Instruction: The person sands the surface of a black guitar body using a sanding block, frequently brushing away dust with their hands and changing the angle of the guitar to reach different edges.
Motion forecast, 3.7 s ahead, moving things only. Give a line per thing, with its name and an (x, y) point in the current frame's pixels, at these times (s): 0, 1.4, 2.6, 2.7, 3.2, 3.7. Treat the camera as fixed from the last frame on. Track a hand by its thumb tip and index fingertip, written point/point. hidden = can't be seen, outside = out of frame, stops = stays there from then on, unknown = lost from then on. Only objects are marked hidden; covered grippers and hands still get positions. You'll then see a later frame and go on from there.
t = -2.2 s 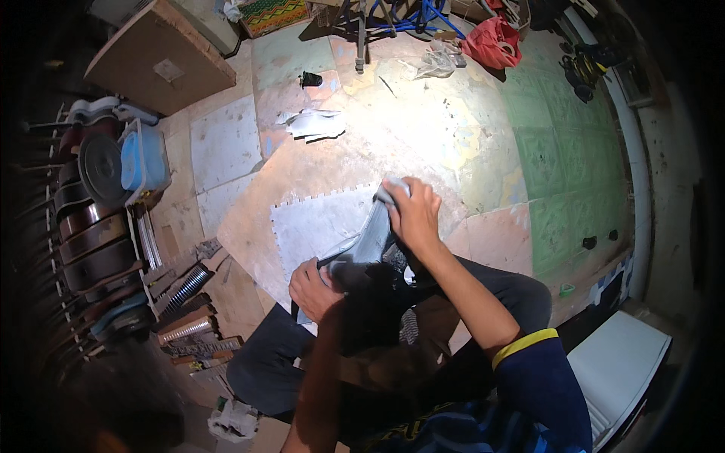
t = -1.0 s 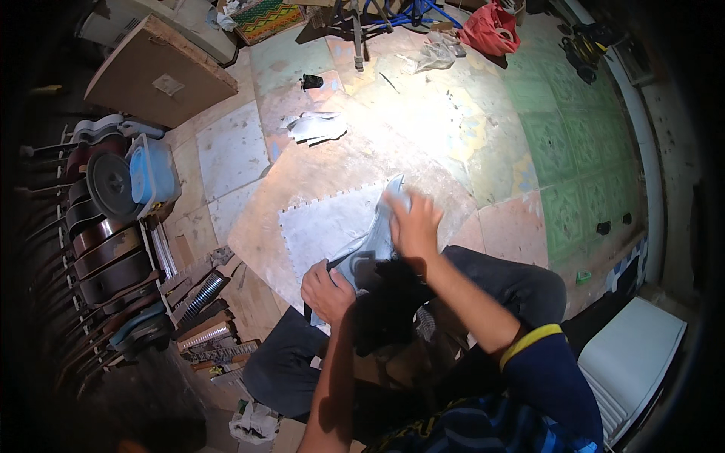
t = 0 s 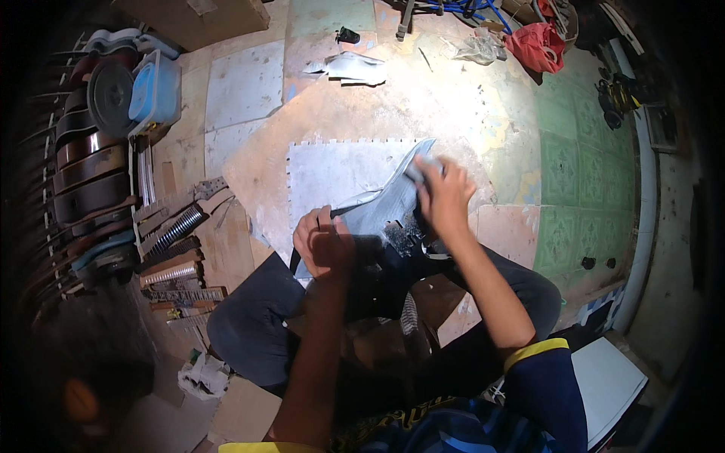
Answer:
sanding block wrapped in sandpaper: (424, 172) (413, 192) (408, 163) (411, 198) (439, 226) (514, 206)
left hand: (335, 220)/(327, 208) (339, 216)/(326, 204) (338, 215)/(326, 203) (334, 217)/(322, 207) (338, 213)/(322, 193) (398, 228)/(381, 189)
right hand: (422, 185)/(419, 161) (411, 207)/(400, 185) (414, 178)/(404, 156) (411, 212)/(399, 193) (438, 238)/(437, 210) (506, 214)/(519, 184)

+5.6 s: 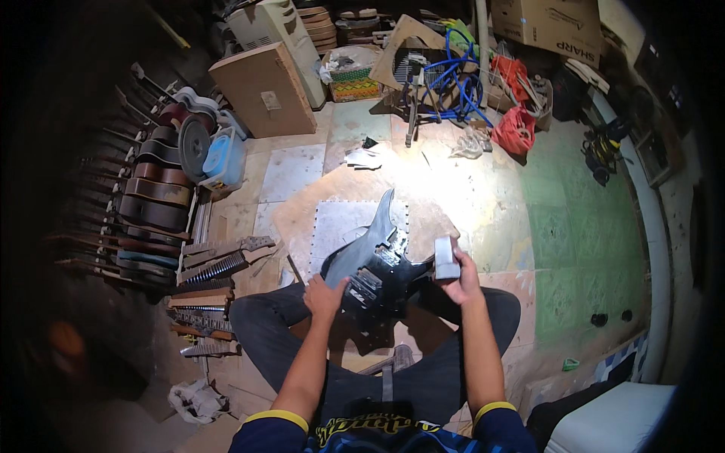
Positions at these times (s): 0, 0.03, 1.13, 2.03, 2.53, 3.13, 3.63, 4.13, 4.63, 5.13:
sanding block wrapped in sandpaper: (446, 258) (442, 265) (434, 269) (370, 244) (367, 242) (361, 210) (365, 249) (364, 233) (363, 207) (362, 227)
left hand: (348, 281)/(319, 279) (351, 283)/(321, 280) (362, 264)/(343, 263) (358, 262)/(356, 268) (358, 265)/(354, 271) (363, 263)/(360, 269) (358, 265)/(355, 270) (359, 262)/(357, 267) stops
right hand: (455, 249)/(443, 248) (451, 252)/(439, 252) (434, 263)/(437, 251) (360, 249)/(366, 234) (357, 251)/(360, 235) (358, 222)/(362, 207) (359, 250)/(362, 236) (358, 240)/(362, 226) (359, 220)/(366, 207) (359, 232)/(364, 218)

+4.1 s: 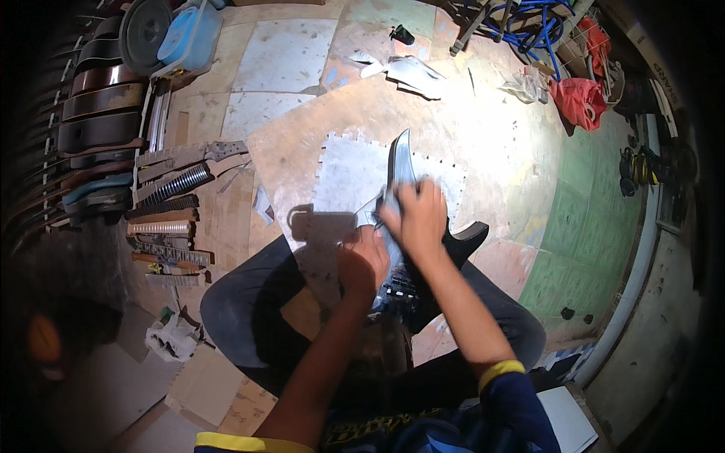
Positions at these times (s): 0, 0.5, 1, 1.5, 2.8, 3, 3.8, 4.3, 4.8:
black guitar body: (406, 258) (408, 254) (402, 252) (400, 259) (410, 251) (403, 253) (404, 250) (408, 251) (420, 251)
sanding block wrapped in sandpaper: (399, 199) (405, 156) (398, 188) (399, 223) (404, 154) (397, 223) (397, 206) (401, 118) (535, 253)
left hand: (379, 232)/(373, 234) (380, 232)/(375, 236) (379, 228)/(373, 232) (378, 229)/(370, 233) (379, 228)/(375, 232) (376, 229)/(372, 232) (381, 229)/(376, 233) (385, 227)/(377, 231) (416, 243)/(405, 202)
right hand: (387, 207)/(399, 187) (394, 174)/(409, 158) (390, 194)/(404, 176) (387, 217)/(399, 198) (392, 172)/(405, 155) (384, 227)/(394, 205) (387, 205)/(397, 186) (392, 136)/(403, 117) (529, 237)/(540, 219)

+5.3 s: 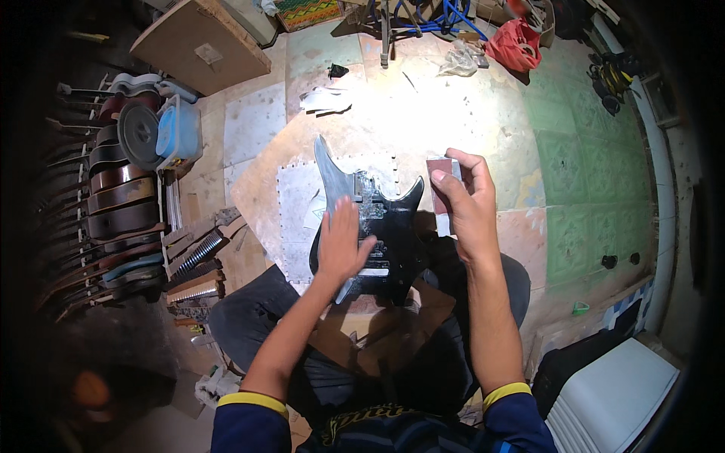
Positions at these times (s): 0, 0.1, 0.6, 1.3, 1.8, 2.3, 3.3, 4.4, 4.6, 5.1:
sanding block wrapped in sandpaper: (444, 190) (442, 191) (456, 189) (438, 198) (438, 206) (418, 195) (362, 282) (362, 281) (365, 232) (375, 230)
left hand: (371, 237)/(349, 204) (373, 264)/(351, 227) (365, 218)/(336, 186) (394, 339)/(386, 346) (400, 344)/(390, 352) (409, 311)/(398, 318) (351, 272)/(347, 251) (345, 279)/(335, 258) (348, 305)/(341, 290) (367, 344)/(361, 327)
right hand: (435, 172)/(446, 155) (434, 173)/(444, 155) (447, 170)/(458, 150) (433, 178)/(436, 163) (442, 193)/(445, 184) (433, 176)/(424, 171) (380, 255)/(356, 247) (367, 260)/(356, 245) (371, 236)/(370, 205) (378, 360)/(382, 354)

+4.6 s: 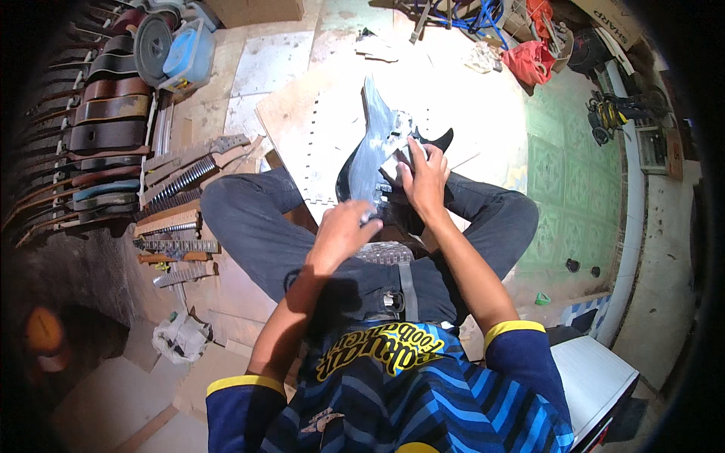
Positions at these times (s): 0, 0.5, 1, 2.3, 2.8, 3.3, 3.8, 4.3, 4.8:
sanding block wrapped in sandpaper: (402, 162) (417, 159) (417, 159) (417, 159) (417, 159) (408, 164) (408, 165) (391, 173) (398, 183)
left hand: (378, 225)/(370, 211) (379, 275)/(373, 258) (381, 254)/(374, 246) (381, 255)/(375, 248) (377, 267)/(369, 248) (359, 202)/(349, 192) (397, 187)/(396, 168) (383, 170)/(380, 164) (386, 163)/(384, 161)
right hand: (402, 169)/(410, 141) (400, 283)/(402, 280) (388, 280)/(390, 273) (389, 298)/(395, 294) (423, 209)/(424, 204) (388, 177)/(419, 150) (404, 173)/(415, 163) (409, 163)/(418, 162) (422, 176)/(405, 164)

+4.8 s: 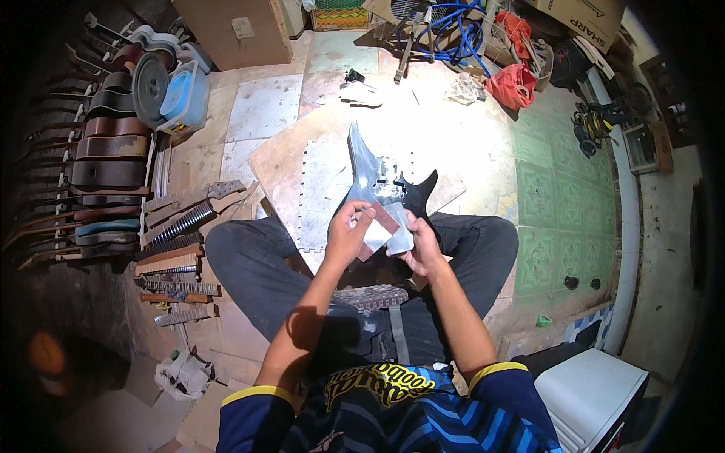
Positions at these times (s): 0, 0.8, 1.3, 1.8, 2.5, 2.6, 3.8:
black guitar body: (383, 202) (383, 202) (383, 202) (386, 212) (367, 219) stops
sanding block wrapped in sandpaper: (385, 230) (384, 249) (380, 253) (436, 172) (402, 170) (398, 161) (405, 147)
left hand: (373, 211)/(371, 208) (383, 225)/(381, 220) (376, 236)/(379, 215) (384, 241)/(346, 199) (352, 196)/(331, 185) (353, 196)/(332, 186) (350, 203)/(331, 197)
right hand: (408, 220)/(392, 209) (395, 226)/(370, 239) (396, 237)/(371, 236) (428, 171)/(437, 163) (401, 177)/(411, 159) (397, 172)/(406, 153) (402, 162)/(401, 144)

